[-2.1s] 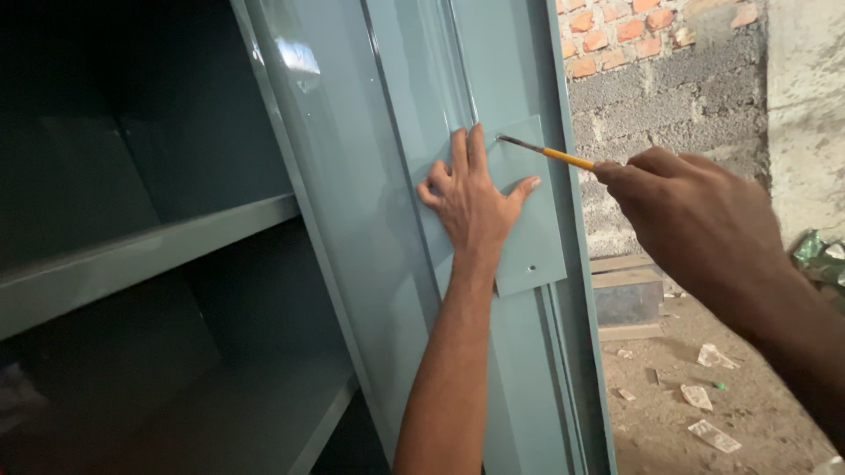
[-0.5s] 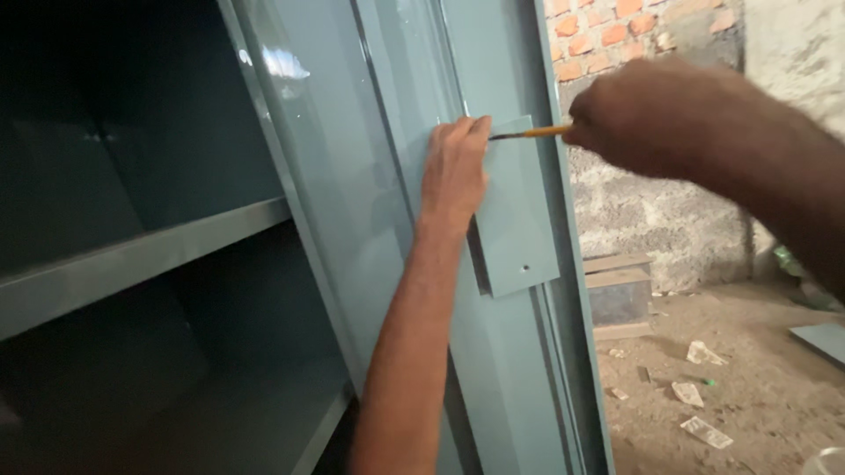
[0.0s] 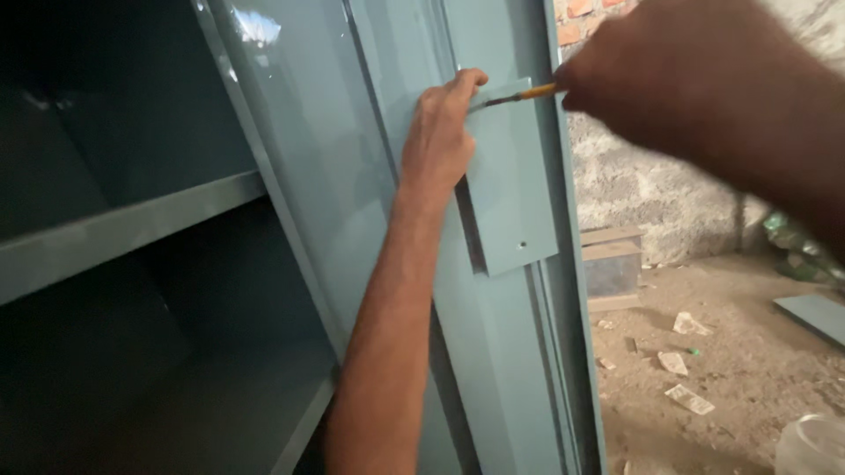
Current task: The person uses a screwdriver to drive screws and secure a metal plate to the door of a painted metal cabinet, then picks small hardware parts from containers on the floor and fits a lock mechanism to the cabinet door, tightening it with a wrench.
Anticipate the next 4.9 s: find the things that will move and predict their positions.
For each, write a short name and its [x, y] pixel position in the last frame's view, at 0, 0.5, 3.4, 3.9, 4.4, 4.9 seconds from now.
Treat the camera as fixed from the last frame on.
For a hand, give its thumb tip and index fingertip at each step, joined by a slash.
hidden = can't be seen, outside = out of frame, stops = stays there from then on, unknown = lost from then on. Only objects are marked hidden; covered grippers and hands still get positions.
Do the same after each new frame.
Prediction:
screwdriver with yellow shaft and green handle: [544, 90] [558, 88] [536, 75] [536, 82] [547, 87] [577, 136]
left hand: [452, 122]/[478, 82] [453, 126]/[477, 88] [524, 98]/[521, 88] [521, 97]/[518, 94] [471, 120]/[471, 90] [495, 123]/[459, 94]
right hand: [618, 102]/[616, 99] [600, 88]/[600, 89] unknown

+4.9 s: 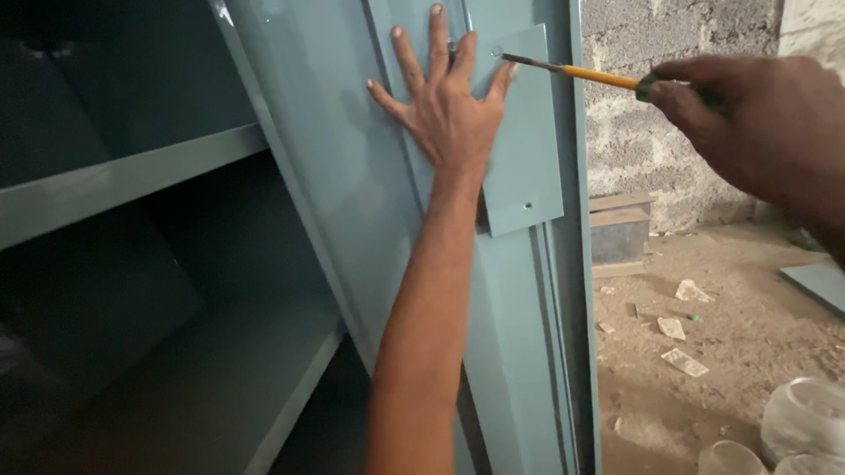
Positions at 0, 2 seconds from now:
screwdriver with yellow shaft and green handle: [602, 77] [544, 37]
left hand: [513, 66]/[475, 32] [505, 62]/[497, 54]
right hand: [653, 92]/[660, 77] [620, 37]/[629, 34]

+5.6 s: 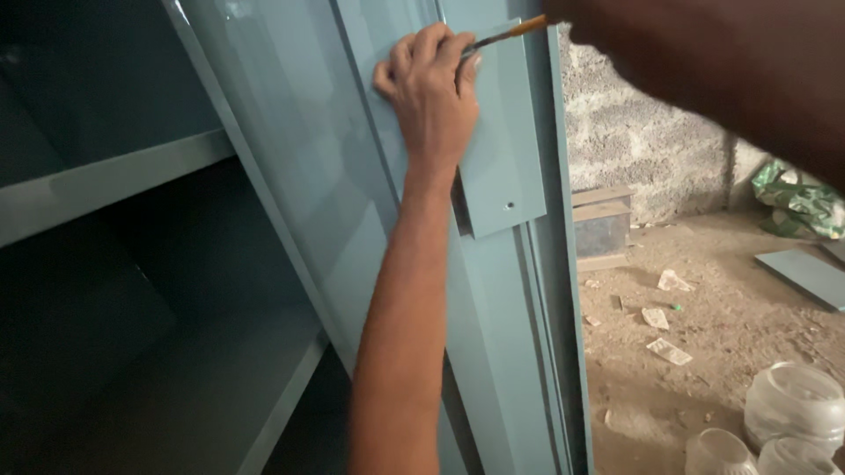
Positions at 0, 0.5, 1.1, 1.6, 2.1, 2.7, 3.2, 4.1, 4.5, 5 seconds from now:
screwdriver with yellow shaft and green handle: [533, 24] [587, 30] [648, 38] [565, 80] [554, 96] [537, 163] [535, 145] [516, 168] [522, 165] [520, 150]
left hand: [477, 62]/[470, 41] [464, 58]/[483, 34] [468, 64]/[460, 29] [468, 59]/[455, 35] [460, 66]/[446, 37] [472, 106]/[459, 86] [465, 143]/[460, 130] [461, 144]/[458, 113] [456, 161]/[454, 131] [454, 155]/[452, 138]

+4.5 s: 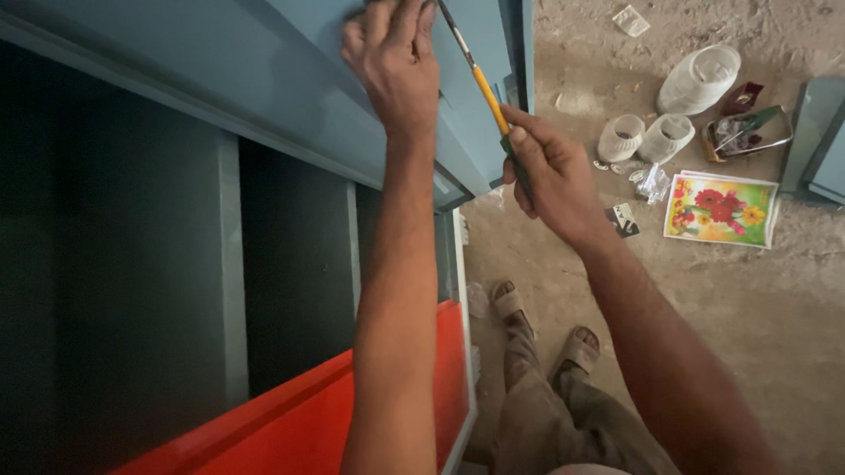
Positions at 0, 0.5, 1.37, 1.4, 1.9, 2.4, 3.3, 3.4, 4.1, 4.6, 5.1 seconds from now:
screwdriver with yellow shaft and green handle: [491, 103] [490, 92] [480, 96] [480, 97] [480, 89] [483, 87] [494, 81] [493, 80] [489, 84] [494, 90] [497, 86]
left hand: [428, 23]/outside [425, 18]/outside [419, 14]/outside [419, 13]/[417, 1] [417, 13]/[422, 17] [418, 36]/[411, 13] [461, 36]/[467, 28] [461, 30]/[471, 25] [456, 18]/[467, 9] [462, 7]/[474, 5] [453, 8]/outside
right hand: [519, 133]/[499, 112] [516, 125]/[501, 106] [495, 135]/[496, 106] [498, 134]/[494, 110] [490, 142]/[494, 111] [493, 141]/[495, 110] [502, 139]/[504, 106] [501, 139]/[507, 103] [506, 148]/[502, 107] [506, 138]/[510, 107] [527, 130]/[513, 102]

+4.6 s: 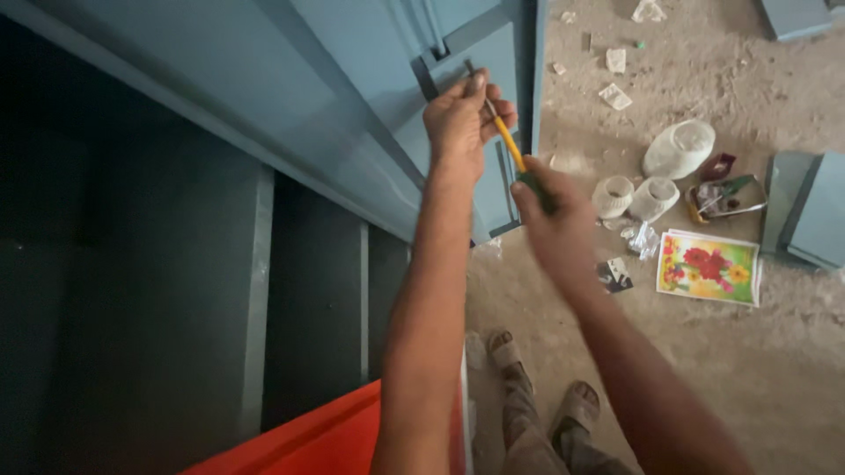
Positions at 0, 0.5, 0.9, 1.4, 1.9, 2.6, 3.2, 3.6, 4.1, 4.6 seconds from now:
screwdriver with yellow shaft and green handle: [511, 145] [513, 142] [508, 147] [501, 144] [506, 124] [505, 141] [516, 149] [527, 157] [428, 125] [405, 134]
left hand: [483, 76]/[492, 76] [477, 76]/[483, 69] [478, 84]/[490, 83] [479, 78]/[490, 77] [469, 73]/[474, 70] [485, 71]/[491, 63] [467, 82]/[475, 75] [471, 75]/[475, 77] [447, 106]/[437, 117] [447, 76]/[429, 94]
right hand: [524, 185]/[528, 160] [541, 180]/[528, 157] [513, 198]/[519, 158] [517, 177]/[512, 146] [528, 182]/[519, 146] [511, 177]/[513, 149] [530, 181]/[522, 158] [549, 186]/[534, 173] [498, 117]/[508, 114] [470, 76]/[476, 70]

